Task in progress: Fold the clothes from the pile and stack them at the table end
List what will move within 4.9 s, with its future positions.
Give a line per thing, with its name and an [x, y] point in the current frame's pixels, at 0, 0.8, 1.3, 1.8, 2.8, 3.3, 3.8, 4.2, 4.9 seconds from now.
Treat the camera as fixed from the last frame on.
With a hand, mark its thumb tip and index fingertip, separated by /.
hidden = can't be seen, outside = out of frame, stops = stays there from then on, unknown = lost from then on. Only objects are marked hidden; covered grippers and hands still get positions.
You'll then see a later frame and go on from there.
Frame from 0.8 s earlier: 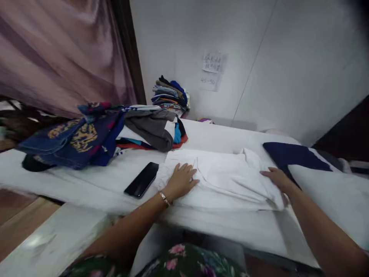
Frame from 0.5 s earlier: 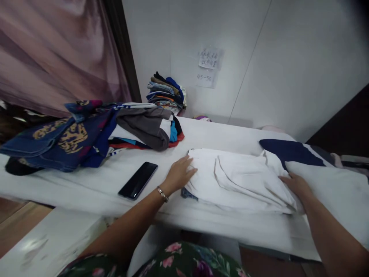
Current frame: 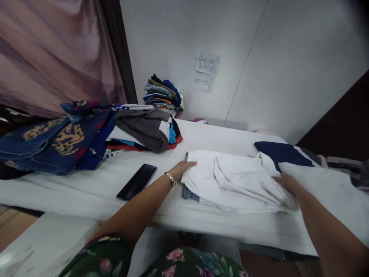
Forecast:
white top with denim hem: [235, 181] [213, 176] [207, 177] [206, 177] [212, 176] [213, 178] [208, 176] [210, 176] [214, 176]
left hand: [198, 164]/[198, 167] [193, 157]/[189, 147] [195, 166]/[193, 156] [195, 162]/[193, 155] [208, 170]/[211, 164] [189, 154]/[186, 149] [178, 157]/[172, 153] [212, 172]/[213, 162] [213, 179]/[213, 168]

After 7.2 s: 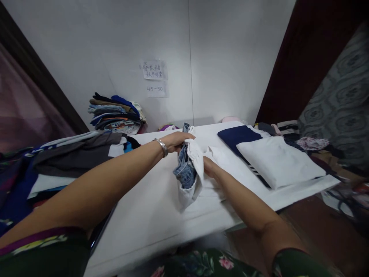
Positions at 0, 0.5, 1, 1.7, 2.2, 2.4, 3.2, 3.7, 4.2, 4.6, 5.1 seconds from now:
white top with denim hem: [193, 171] [213, 180] [215, 174] [213, 172] [211, 172] [212, 172] [212, 174] [211, 175] [211, 175] [196, 175] [195, 173]
left hand: [197, 139]/[192, 142] [227, 149]/[221, 150] [208, 157]/[206, 152] [216, 171]/[211, 161] [224, 185]/[218, 167] [234, 196]/[227, 175] [222, 183]/[218, 169] [206, 174]/[202, 164] [198, 161]/[191, 158] [181, 163]/[172, 159] [198, 172]/[195, 162]
right hand: [193, 153]/[187, 155] [227, 146]/[216, 151] [234, 153]/[230, 152] [215, 167]/[214, 153] [215, 167]/[215, 155] [208, 160]/[208, 148] [215, 161]/[215, 152] [228, 162]/[230, 154] [234, 168]/[236, 158] [217, 172]/[217, 162] [217, 168]/[220, 156]

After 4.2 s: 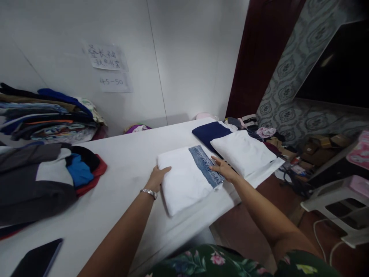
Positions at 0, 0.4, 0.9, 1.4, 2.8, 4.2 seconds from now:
white top with denim hem: [187, 178] [172, 181] stops
left hand: [172, 166]/[165, 163] [154, 171]/[142, 167] [173, 178]/[169, 167] [174, 179]/[170, 168] unknown
right hand: [209, 167]/[210, 156] [194, 174]/[193, 163] [193, 170]/[196, 157] [200, 186]/[200, 183] [206, 191]/[203, 179] [200, 172]/[198, 172]

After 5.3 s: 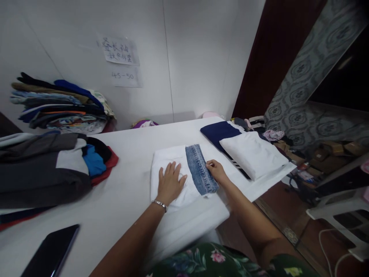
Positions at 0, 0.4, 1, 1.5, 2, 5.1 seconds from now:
left hand: [185, 175]/[181, 165] [184, 175]/[183, 164] [185, 177]/[182, 167] [166, 192]/[158, 180] [167, 204]/[162, 204] unknown
right hand: [206, 164]/[206, 163] [162, 169]/[162, 148] [180, 160]/[183, 152] unknown

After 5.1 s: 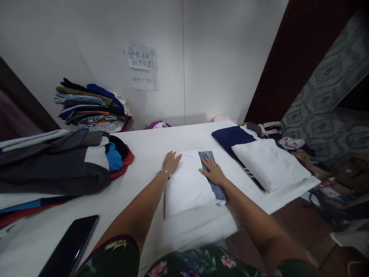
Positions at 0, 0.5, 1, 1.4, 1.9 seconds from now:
right hand: [200, 169]/[201, 160] [225, 182]/[227, 173] [226, 180]/[227, 173] [238, 199]/[239, 192] [214, 194]/[202, 191]

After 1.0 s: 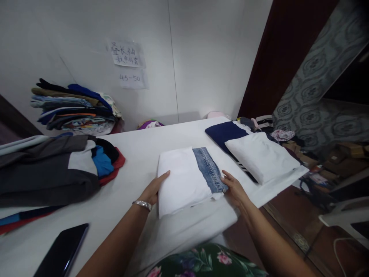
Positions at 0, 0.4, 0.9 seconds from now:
right hand: [220, 177]/[221, 170] [232, 194]/[233, 187] [208, 191]/[197, 189]

